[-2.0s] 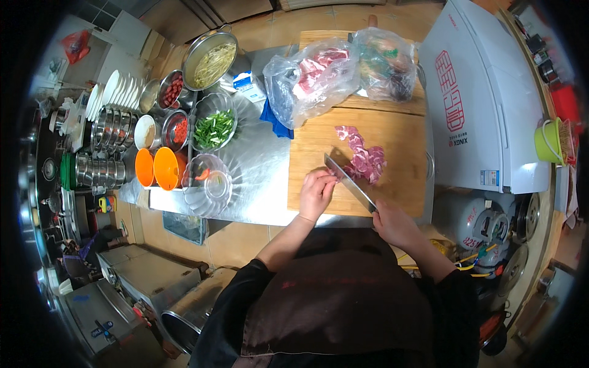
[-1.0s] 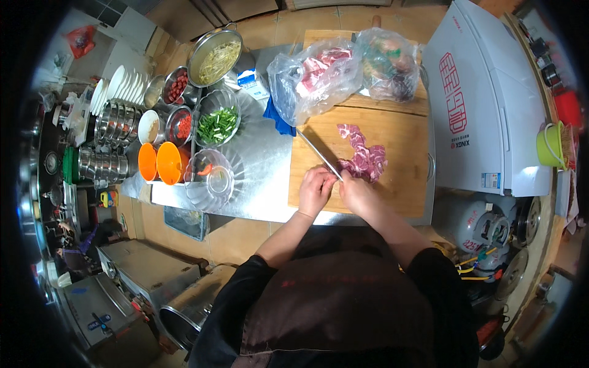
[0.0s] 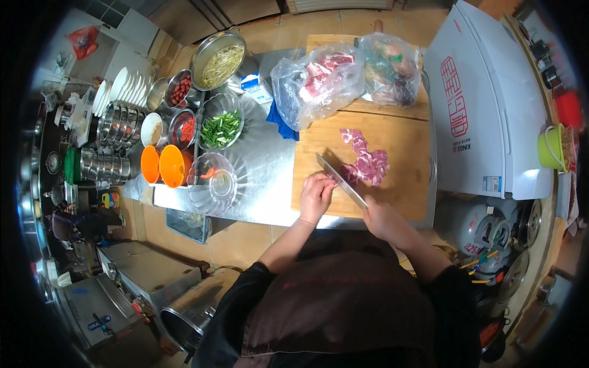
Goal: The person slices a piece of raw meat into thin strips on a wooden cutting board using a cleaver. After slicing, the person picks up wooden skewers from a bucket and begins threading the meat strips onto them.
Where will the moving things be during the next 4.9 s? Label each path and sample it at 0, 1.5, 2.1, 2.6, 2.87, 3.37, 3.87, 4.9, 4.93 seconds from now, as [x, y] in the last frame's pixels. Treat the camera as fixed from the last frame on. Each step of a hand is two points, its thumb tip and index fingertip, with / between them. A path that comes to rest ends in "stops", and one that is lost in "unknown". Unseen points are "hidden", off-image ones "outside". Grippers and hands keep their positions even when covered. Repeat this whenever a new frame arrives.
steel cleaver: [343, 182] [316, 163] [327, 173] [320, 166] [345, 181] [331, 173] [327, 172] [335, 178] [339, 183]
right hand: [361, 207]/[363, 202] [341, 193]/[344, 188] [353, 201]/[355, 198] [344, 195]/[348, 192] [362, 206]/[365, 202] [353, 200]/[356, 196] [346, 197]/[350, 192] [353, 201]/[356, 196] [357, 205]/[360, 201]

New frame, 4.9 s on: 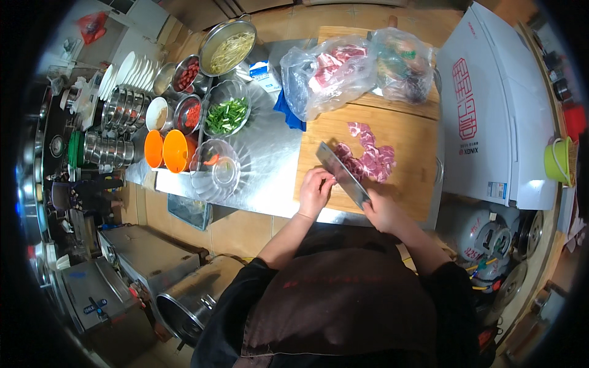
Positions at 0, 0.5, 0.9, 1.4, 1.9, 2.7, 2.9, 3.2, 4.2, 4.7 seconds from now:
steel cleaver: [344, 177] [339, 172] [351, 182] [342, 167] [338, 163] [396, 161] [412, 177] [405, 201] [401, 181] [277, 162]
left hand: [334, 181]/[330, 178] [331, 180]/[330, 178] [330, 180]/[329, 178] [330, 180]/[329, 180] [329, 180]/[328, 179] [346, 164]/[349, 160] [340, 145]/[341, 139] [359, 132]/[358, 129] [297, 169]/[293, 164] [265, 141]/[263, 135]
right hand: [361, 201]/[364, 197] [354, 195]/[358, 191] [371, 207]/[376, 204] [355, 194]/[357, 192] [348, 192]/[350, 189] [399, 190]/[401, 188] [414, 200]/[416, 194] [406, 206]/[409, 199] [408, 212]/[406, 198] [295, 179]/[297, 172]

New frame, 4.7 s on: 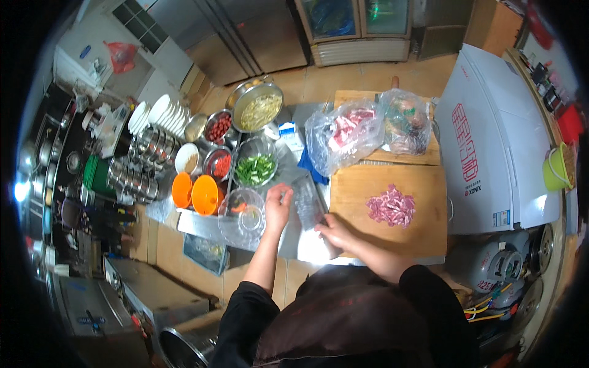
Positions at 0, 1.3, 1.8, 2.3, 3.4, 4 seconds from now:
bunch of wooden skewers: hidden hidden [327, 72] [430, 238] [532, 211] [542, 180]
left hand: [289, 193]/[288, 187] [328, 105]/[324, 106] [325, 81]/[323, 80] [417, 252]/[422, 258] [529, 212]/[530, 214] [538, 183]/[539, 183]
right hand: [316, 227]/[317, 221] [378, 286]/[380, 281] [386, 286]/[388, 280] [439, 229]/[425, 220] [527, 231]/[521, 229] [569, 171]/[570, 171]

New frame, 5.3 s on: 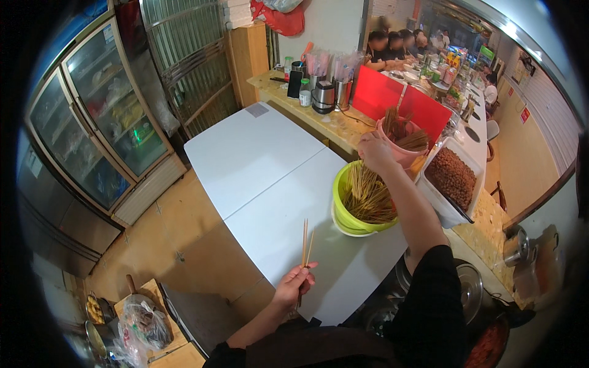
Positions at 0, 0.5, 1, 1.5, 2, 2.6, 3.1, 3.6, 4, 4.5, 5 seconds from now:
bunch of wooden skewers: [305, 255] [311, 247] [318, 247] [314, 248] [304, 247] [327, 266] [316, 262] [336, 267] [335, 277] [328, 266] [331, 273]
left hand: [304, 268]/[315, 263] [313, 257]/[323, 253] [315, 261]/[327, 257] [312, 261]/[323, 260] [305, 259]/[315, 254] [325, 279]/[335, 275] [315, 276]/[324, 277] [333, 281]/[342, 279] [331, 291]/[341, 289] [329, 275]/[338, 273] [330, 285]/[340, 283]
right hand: [365, 153]/[363, 151] [398, 153]/[399, 152] [359, 149]/[364, 144] [364, 141]/[365, 142] [423, 116]/[421, 117] [392, 202]/[396, 198] [390, 183]/[393, 182] [380, 246]/[380, 247] [406, 197]/[408, 195] [453, 213]/[449, 212] [399, 181]/[401, 180]

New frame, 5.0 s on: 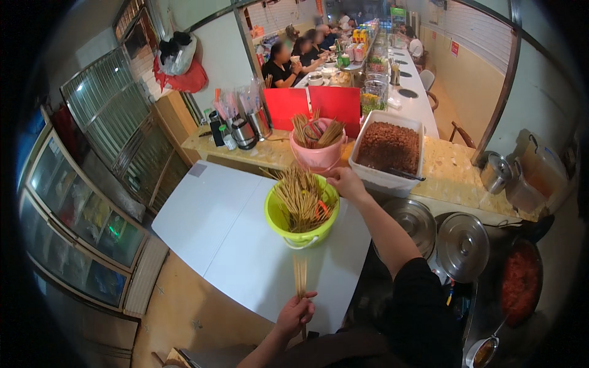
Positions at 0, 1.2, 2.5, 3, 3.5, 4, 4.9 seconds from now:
bunch of wooden skewers: [301, 287] [270, 298] [251, 283] [268, 292] [263, 348] outside outside
lime green bucket of skewers: [302, 210] [306, 209] [275, 139] stops
left hand: [304, 298]/[314, 293] [277, 305]/[284, 300] [262, 295]/[268, 290] [279, 307]/[286, 300] [281, 360]/[282, 349] outside outside
right hand: [329, 179]/[332, 177] [344, 206]/[340, 208] [274, 176]/[276, 175] [403, 343]/[423, 361] unknown

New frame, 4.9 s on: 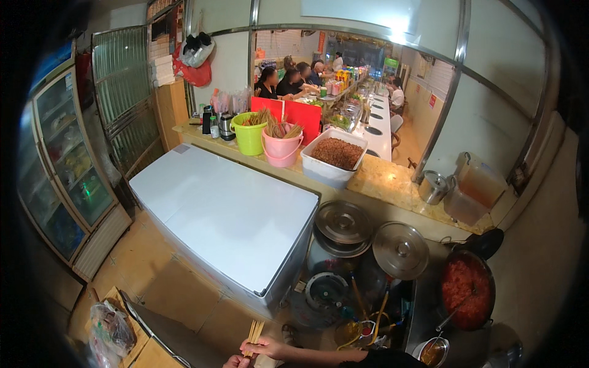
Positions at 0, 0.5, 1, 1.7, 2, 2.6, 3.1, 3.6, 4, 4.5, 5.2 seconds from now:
bunch of wooden skewers: [254, 338] [273, 301] [253, 289] [231, 314] [203, 367] [177, 362] outside outside outside [180, 366] outside
left hand: [246, 357]/[251, 363] [254, 333]/[255, 330] [240, 318]/[246, 320] [237, 362]/[237, 353] outside outside outside outside outside outside outside
right hand: [246, 347]/[241, 348] [267, 297]/[262, 302] [243, 301]/[237, 299] [226, 339]/[224, 340] outside outside outside outside outside outside outside

